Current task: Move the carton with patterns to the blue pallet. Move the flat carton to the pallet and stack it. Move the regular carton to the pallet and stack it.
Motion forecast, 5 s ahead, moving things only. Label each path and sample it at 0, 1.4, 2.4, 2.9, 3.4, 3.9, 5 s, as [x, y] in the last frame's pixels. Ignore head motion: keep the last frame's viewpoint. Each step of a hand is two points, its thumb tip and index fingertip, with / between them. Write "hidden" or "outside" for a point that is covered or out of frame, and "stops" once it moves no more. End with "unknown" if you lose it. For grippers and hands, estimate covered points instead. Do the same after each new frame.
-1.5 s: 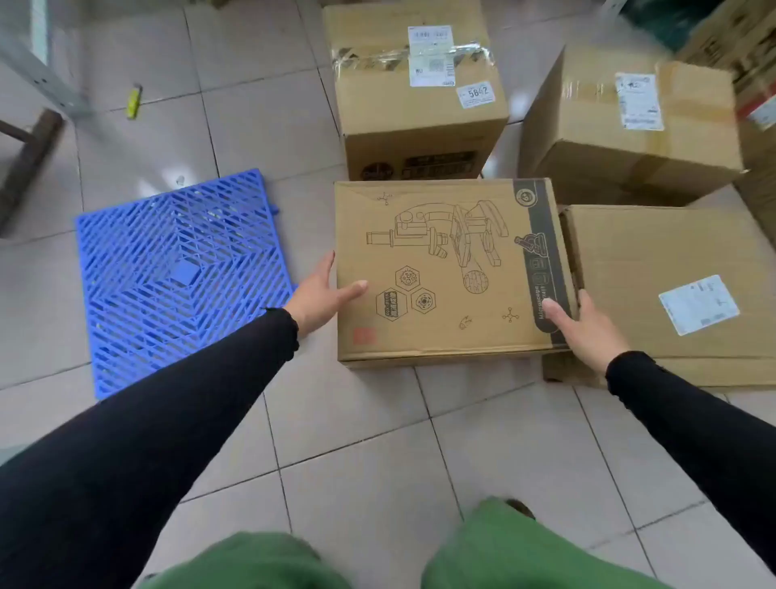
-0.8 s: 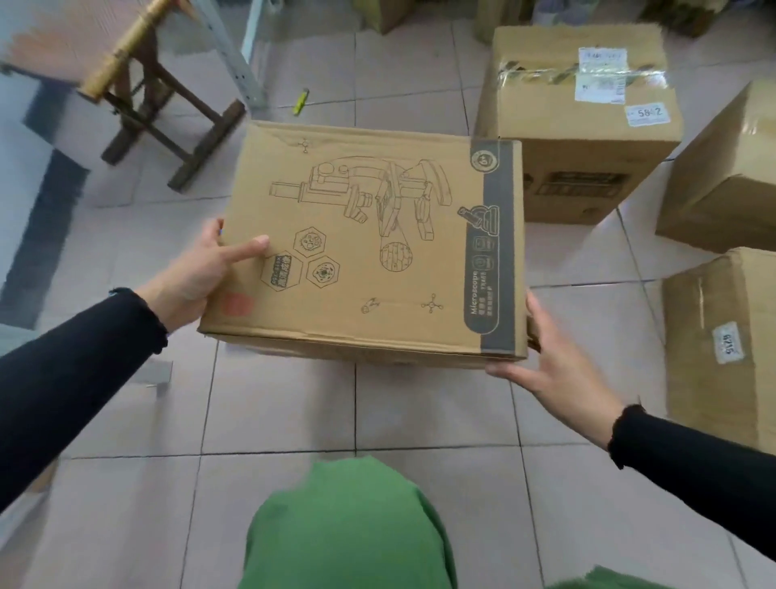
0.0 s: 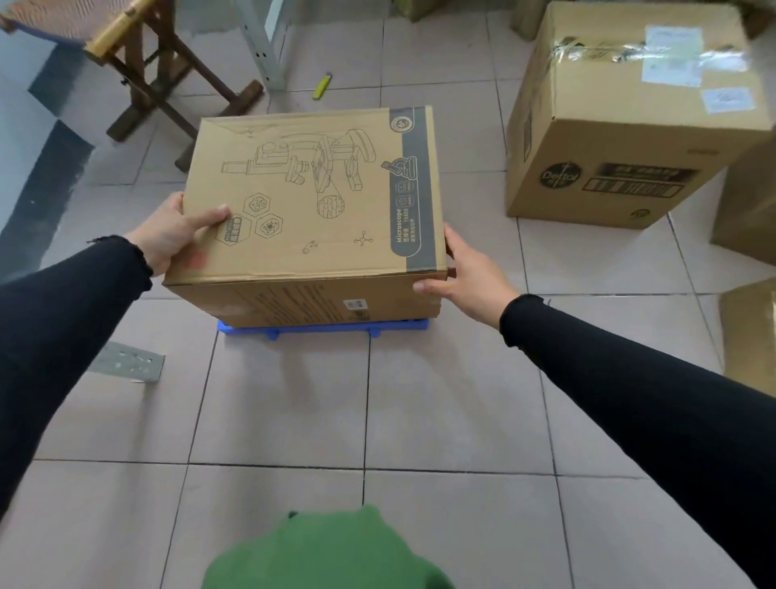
carton with microscope patterns: [310, 219] hidden [324, 278] stops
flat creased carton: [752, 334] outside outside [307, 85] [294, 133] [315, 205] [315, 205]
plain carton with brown tape: [747, 206] [747, 206] [747, 206] [747, 206] [747, 206] [747, 206] outside
left hand: [231, 213]/[224, 206] outside outside [160, 31]/outside [187, 106]/[147, 62] [548, 60]/outside outside
right hand: [412, 285]/[436, 220] outside outside [469, 184]/[531, 113] [425, 216]/[470, 155] [727, 162]/outside outside

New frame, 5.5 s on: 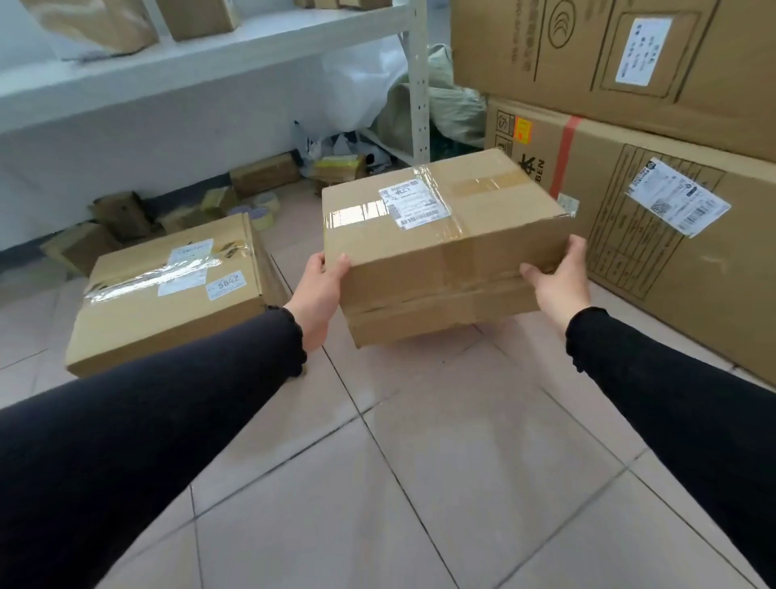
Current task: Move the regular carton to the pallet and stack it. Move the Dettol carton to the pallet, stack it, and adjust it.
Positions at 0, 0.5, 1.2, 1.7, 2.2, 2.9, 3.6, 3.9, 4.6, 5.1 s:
plain carton with brown tape: [444, 245] [179, 112] outside outside outside stops
Dettol carton: [176, 295] [176, 295] [176, 295] [176, 295] [176, 295] [176, 295] [192, 324] [188, 343] outside hidden
left hand: [345, 255]/[339, 257] outside unknown
right hand: [524, 264]/[555, 237] [289, 150]/[327, 96] outside outside outside [218, 344]/[249, 283] [261, 350]/[279, 319] [242, 345]/[254, 325] outside unknown

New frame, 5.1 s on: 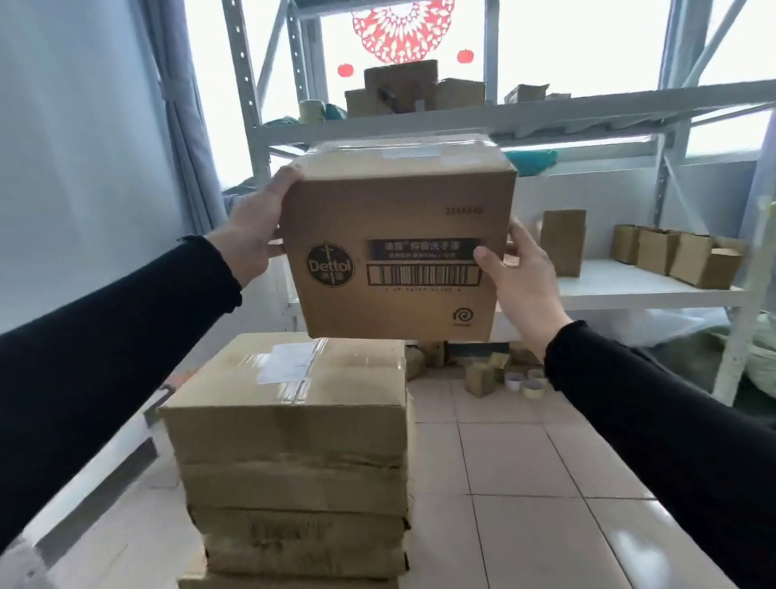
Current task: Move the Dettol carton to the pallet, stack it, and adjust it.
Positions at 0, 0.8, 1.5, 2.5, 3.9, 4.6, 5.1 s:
plain carton with brown tape: [293, 425] [293, 425] [311, 450] [310, 439] [293, 437] stops
Dettol carton: [394, 240] [299, 300] [303, 290] stops
left hand: [307, 167]/[307, 193] [171, 211]/[187, 241] [223, 409]/[208, 373] [220, 483]/[182, 448] [234, 574]/[226, 549] [227, 564]/[218, 547] [226, 568]/[214, 552]
right hand: [482, 244]/[496, 209] [359, 300]/[387, 259] [365, 403]/[386, 356] [371, 484]/[420, 435] [372, 580]/[387, 531] [365, 571]/[379, 525] [364, 573]/[382, 529]

